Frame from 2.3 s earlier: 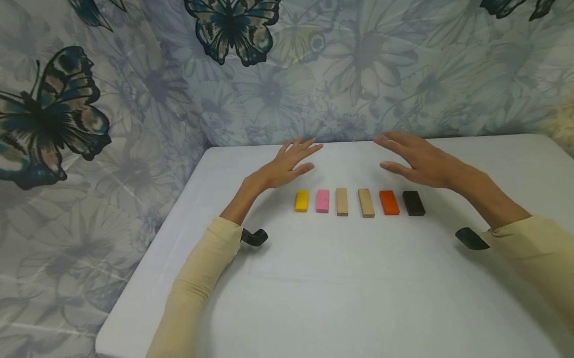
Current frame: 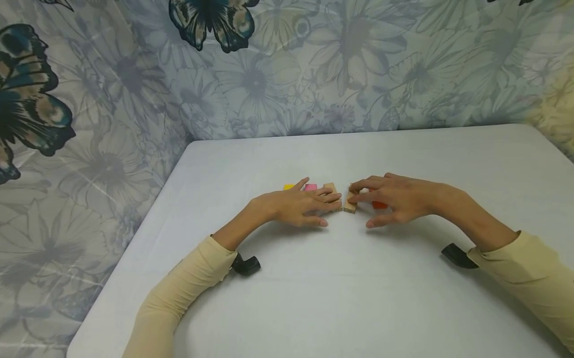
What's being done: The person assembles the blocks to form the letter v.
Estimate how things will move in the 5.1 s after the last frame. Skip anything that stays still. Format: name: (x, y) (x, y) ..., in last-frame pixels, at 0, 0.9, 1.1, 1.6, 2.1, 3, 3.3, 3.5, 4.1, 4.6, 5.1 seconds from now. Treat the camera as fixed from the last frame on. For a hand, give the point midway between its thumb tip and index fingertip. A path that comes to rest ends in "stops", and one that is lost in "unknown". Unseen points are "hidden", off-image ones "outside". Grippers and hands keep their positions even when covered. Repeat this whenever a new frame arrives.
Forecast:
right hand: (366, 214) (367, 214) (367, 216) (368, 216) (367, 219) (367, 215) (367, 216) (367, 218) (372, 203) (383, 201) (384, 204)

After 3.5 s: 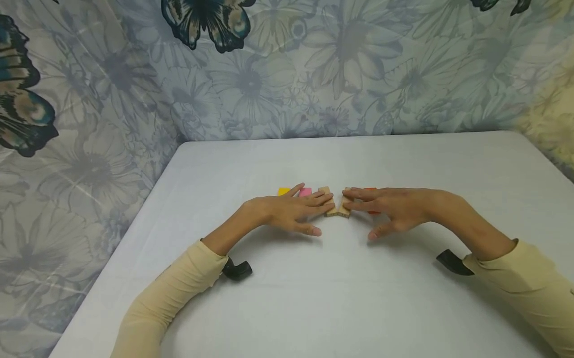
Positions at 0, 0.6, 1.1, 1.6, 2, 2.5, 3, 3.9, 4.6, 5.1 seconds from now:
orange block: (372, 202) (372, 202) (372, 202) (374, 205) (372, 202) (363, 173) (355, 166) (353, 182) stops
right hand: (363, 222) (368, 207) (378, 205) (380, 208) (380, 201) (371, 178) (364, 169) (361, 183) stops

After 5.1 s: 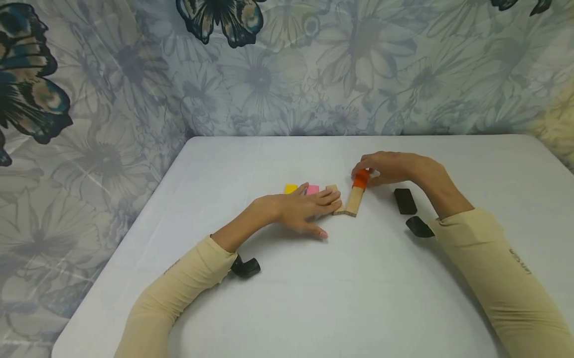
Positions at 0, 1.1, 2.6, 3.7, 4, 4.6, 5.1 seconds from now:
dark brown block: (405, 201) (405, 201) (405, 201) (404, 201) (404, 202) (400, 190) (382, 166)
right hand: (369, 185) (369, 183) (407, 201) (411, 211) (412, 211) (408, 199) (391, 174)

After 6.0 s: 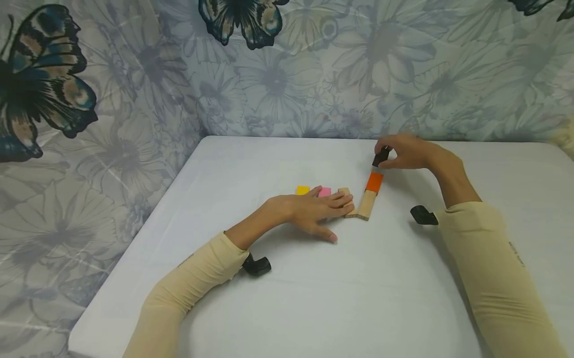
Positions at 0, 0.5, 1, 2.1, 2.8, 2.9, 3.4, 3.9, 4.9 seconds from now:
right hand: (387, 162) (389, 163) (389, 166) (388, 170) (386, 172) (387, 170) (387, 170) (387, 169) (391, 182)

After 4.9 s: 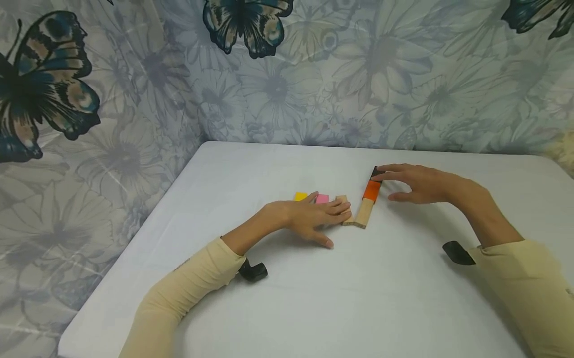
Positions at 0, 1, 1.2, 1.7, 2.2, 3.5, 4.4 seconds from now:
pink block: (322, 199) (322, 199) (322, 199) (322, 199) (322, 199) (324, 203) (335, 180)

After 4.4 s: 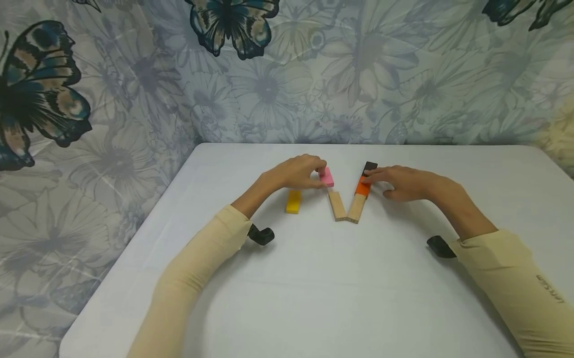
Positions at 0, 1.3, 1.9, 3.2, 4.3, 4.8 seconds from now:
left hand: (332, 182) (342, 185) (343, 187) (342, 180) (305, 205) (305, 207)

